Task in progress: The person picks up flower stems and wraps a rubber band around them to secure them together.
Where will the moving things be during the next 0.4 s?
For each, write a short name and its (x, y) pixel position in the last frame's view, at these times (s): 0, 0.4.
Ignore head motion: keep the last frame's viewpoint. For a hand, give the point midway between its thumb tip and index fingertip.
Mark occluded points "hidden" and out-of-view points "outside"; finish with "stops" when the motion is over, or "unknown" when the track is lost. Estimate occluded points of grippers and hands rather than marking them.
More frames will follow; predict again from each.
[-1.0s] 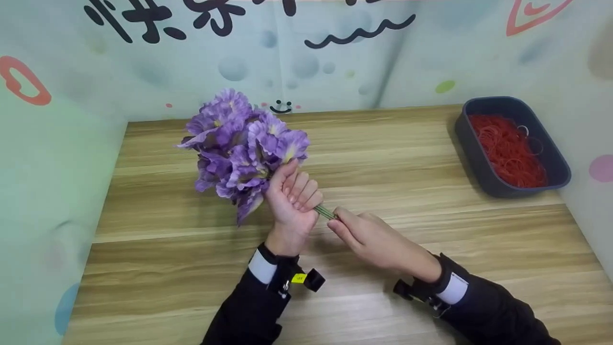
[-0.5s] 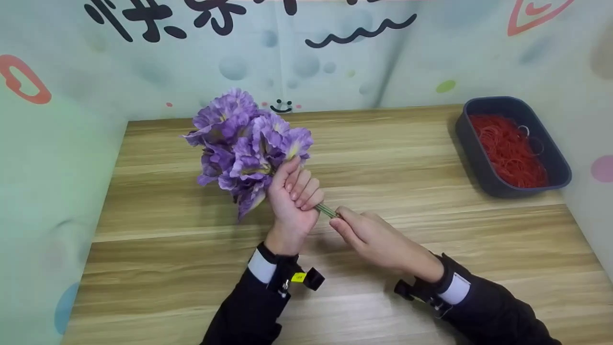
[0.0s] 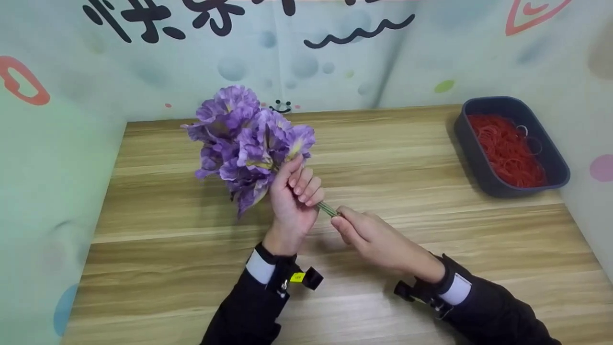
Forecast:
bunch of purple artificial flowers: (260, 157) (271, 144)
left hand: (297, 163) (309, 157)

